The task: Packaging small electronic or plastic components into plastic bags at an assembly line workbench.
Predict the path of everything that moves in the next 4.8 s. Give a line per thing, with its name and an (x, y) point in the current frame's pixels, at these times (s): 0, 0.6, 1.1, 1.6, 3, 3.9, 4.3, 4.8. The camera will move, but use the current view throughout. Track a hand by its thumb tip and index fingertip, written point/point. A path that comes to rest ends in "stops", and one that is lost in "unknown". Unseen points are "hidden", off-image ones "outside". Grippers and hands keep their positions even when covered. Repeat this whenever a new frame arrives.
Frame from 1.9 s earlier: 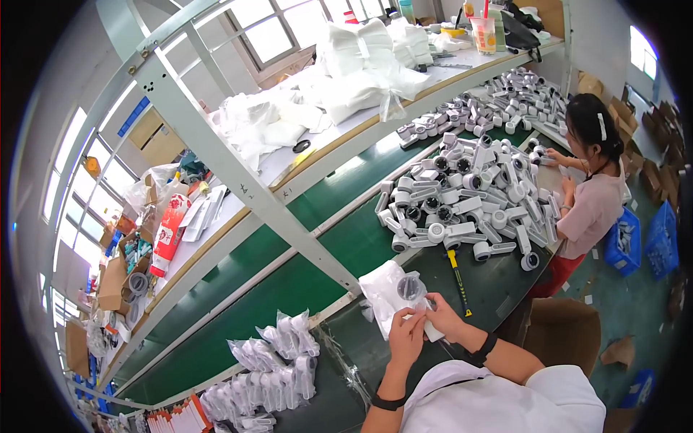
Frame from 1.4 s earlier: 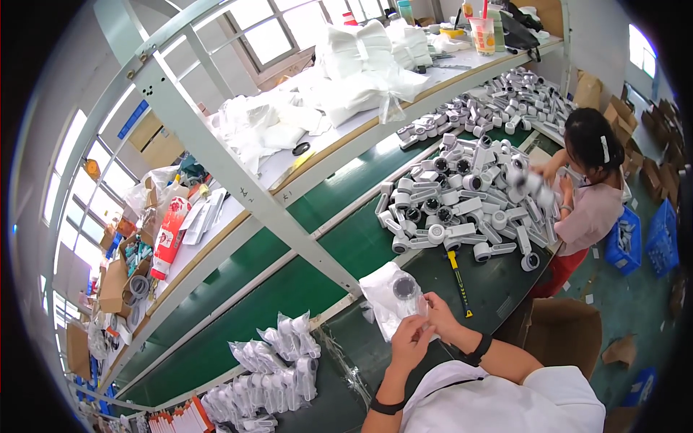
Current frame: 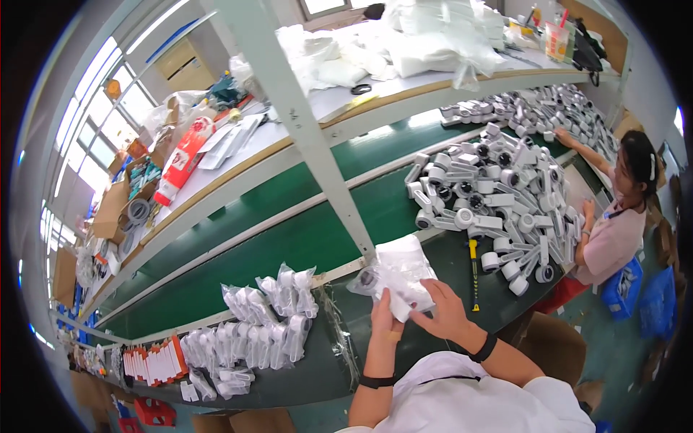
white handheld fan: (384, 290) (371, 292) (274, 277) (277, 279) (219, 363) stops
clear plastic bag: (381, 288) (374, 294) (273, 275) (276, 276) (219, 363) stops
white handheld fan: (524, 277) (524, 277) (524, 277) (524, 277) (475, 235) (425, 279) (416, 266) (421, 271)
clear plastic bag: hidden hidden hidden hidden (348, 284) (369, 283) (384, 287) (393, 292)
left hand: (383, 289)/(388, 280) (382, 300)/(372, 293) (282, 288)/(268, 284) (281, 289)/(273, 286) (361, 301)/(358, 299) (374, 291)/(377, 292) (375, 292)/(381, 293) (387, 296)/(390, 293)
right hand: (419, 298)/(425, 286) (471, 341)/(470, 340) (516, 384)/(514, 383) (526, 385)/(522, 387) (478, 230)/(473, 225) (417, 294)/(423, 277) (411, 287)/(413, 276) (419, 295)/(426, 267)

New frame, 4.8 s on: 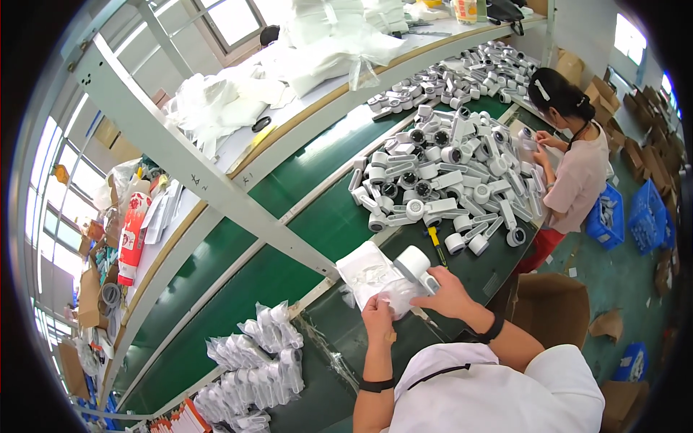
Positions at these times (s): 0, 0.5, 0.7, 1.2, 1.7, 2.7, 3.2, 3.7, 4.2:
white handheld fan: (420, 272) (429, 312) (423, 307) (413, 297) (402, 305) (346, 328) (268, 399) (207, 383) (216, 372)
clear plastic bag: (392, 292) (394, 302) (393, 300) (402, 292) (392, 298) (346, 325) (275, 395) (214, 382) (225, 373)
left hand: (386, 297)/(388, 294) (402, 296)/(405, 293) (398, 297)/(398, 292) (403, 301)/(402, 296) (406, 305)/(409, 296) (344, 327)/(355, 314) (291, 398)/(277, 397) (225, 388)/(220, 390) (225, 382)/(214, 384)
right hand: (417, 295)/(425, 268) (434, 323)/(422, 294) (427, 316)/(420, 294) (413, 305)/(419, 280) (406, 305)/(405, 281) (380, 326)/(383, 325) (409, 333)/(412, 335) (393, 344)/(396, 346) (385, 351)/(388, 352)

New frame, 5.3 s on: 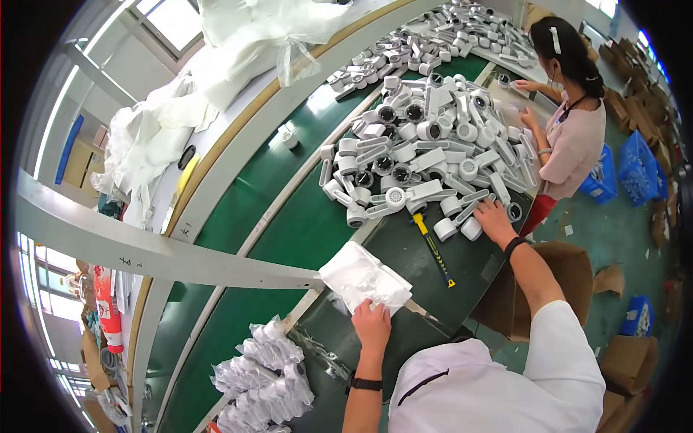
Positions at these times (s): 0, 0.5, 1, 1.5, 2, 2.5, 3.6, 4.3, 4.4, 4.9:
white handheld fan: (476, 223) (463, 255) (403, 282) (389, 280) (424, 330) (419, 321) (395, 300) (345, 320) (341, 319) (337, 322)
clear plastic bag: (366, 285) (366, 286) (373, 292) (373, 296) (393, 308) (397, 314) (387, 284) (338, 313) (335, 311) (331, 312)
left hand: (385, 309)/(383, 307) (370, 299)/(369, 298) (374, 302)/(375, 302) (381, 311)/(374, 306) (383, 302)/(384, 299) (391, 310)/(391, 308) (388, 299)/(399, 287) (337, 319)/(343, 308) stops
right hand: (482, 219)/(480, 214) (467, 264)/(474, 249) (398, 310)/(409, 280) (396, 303)/(400, 277) (430, 341)/(426, 310) (419, 332)/(411, 307) (400, 290)/(396, 291) (391, 306)/(387, 302) (385, 311)/(382, 301) (368, 322)/(371, 316)

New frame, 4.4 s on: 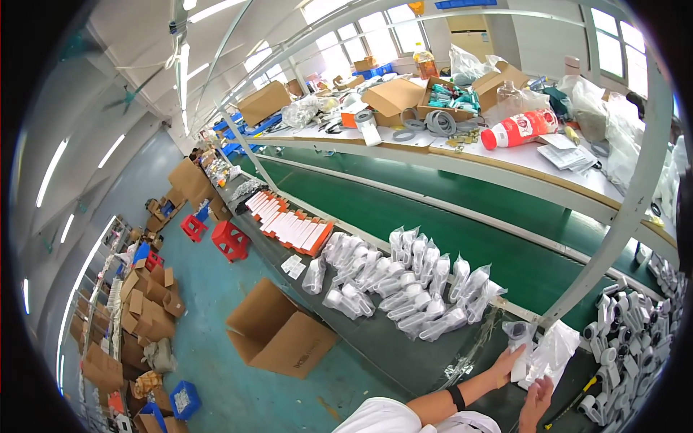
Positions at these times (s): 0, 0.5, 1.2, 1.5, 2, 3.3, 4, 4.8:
white handheld fan: (520, 350) (517, 346) (508, 356) (512, 355) (523, 350) (526, 344) (407, 270) (374, 243)
clear plastic bag: (519, 341) (516, 338) (510, 343) (517, 344) (528, 342) (528, 342) (408, 268) (374, 241)
left hand: (523, 344)/(525, 347) (523, 344)/(524, 347) (511, 352)/(510, 350) (512, 353)/(514, 354) (518, 364)/(517, 350) (510, 345)/(512, 350) (400, 277)/(397, 276) (375, 252)/(374, 250)
right hand: (536, 384)/(541, 378) (538, 375)/(537, 375) (522, 371)/(524, 367) (525, 375)/(531, 367) (531, 365)/(534, 360) (525, 372)/(532, 366) (510, 401)/(513, 397) (502, 396)/(505, 394)

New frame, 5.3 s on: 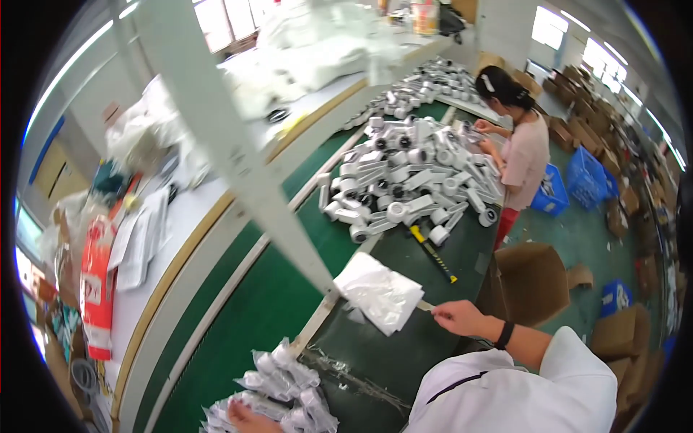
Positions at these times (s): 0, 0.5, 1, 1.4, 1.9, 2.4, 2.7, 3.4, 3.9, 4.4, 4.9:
white handheld fan: (483, 209) (481, 206) (479, 202) (500, 223) (462, 263) (435, 264) (433, 258) (468, 281) (478, 287) (464, 266) (430, 285)
clear plastic bag: hidden hidden (375, 298) (378, 297) (385, 293) (409, 294) (416, 300) (433, 303) (444, 294) (445, 271) (415, 289)
left hand: (235, 404)/(232, 400) (399, 317)/(392, 314) (401, 316)/(396, 313) (390, 308)/(386, 308) (392, 301)/(392, 301) (409, 296)/(412, 295) (408, 300)/(408, 298) (405, 298)/(405, 295) (439, 287)/(438, 287) (466, 290)/(465, 289) (412, 289)/(418, 284)
right hand: (439, 319)/(435, 314) (475, 219)/(481, 209) (477, 216)/(482, 204) (499, 232)/(492, 221) (458, 298)/(444, 271) (429, 297)/(425, 286) (431, 284)/(428, 274) (470, 304)/(458, 291) (479, 298)/(465, 283) (459, 285)/(456, 267) (436, 284)/(425, 285)

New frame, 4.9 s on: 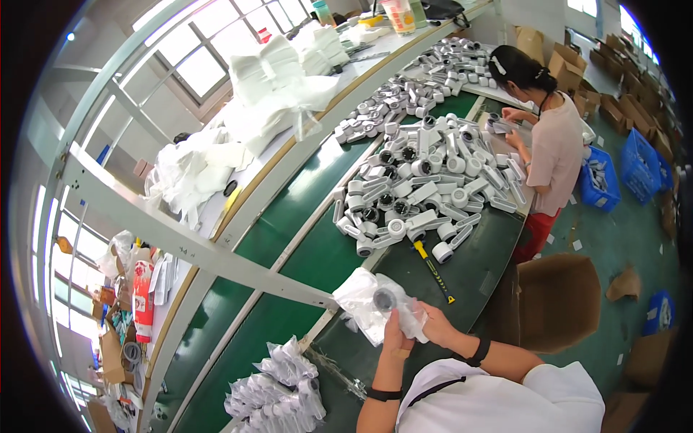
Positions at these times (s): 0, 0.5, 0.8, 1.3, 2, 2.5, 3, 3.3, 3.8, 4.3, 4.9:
white handheld fan: (397, 311) (379, 319) (377, 317) (378, 313) (365, 310) (357, 316) outside outside outside hidden hidden
clear plastic bag: (396, 309) (377, 314) (375, 314) (376, 313) (363, 310) (356, 315) outside outside outside hidden hidden
white handheld fan: hidden hidden hidden hidden (484, 242) (484, 242) (484, 242) (484, 242) (484, 242) (484, 244) (486, 258)
left hand: (395, 308)/(406, 302) (372, 312)/(386, 303) (373, 312)/(383, 303) (380, 312)/(382, 303) (364, 309)/(370, 299) (358, 321)/(357, 315) outside outside outside (395, 332)/(388, 324) (398, 330)/(392, 326)
right hand: (412, 308)/(405, 306) (414, 317)/(411, 310) (418, 312)/(414, 308) (395, 314)/(396, 315) (400, 328)/(401, 325) (405, 331)/(405, 328) (415, 340)/(417, 340) (407, 345)/(409, 345) (416, 336)/(418, 335) (487, 238)/(484, 231) (493, 259)/(489, 250)

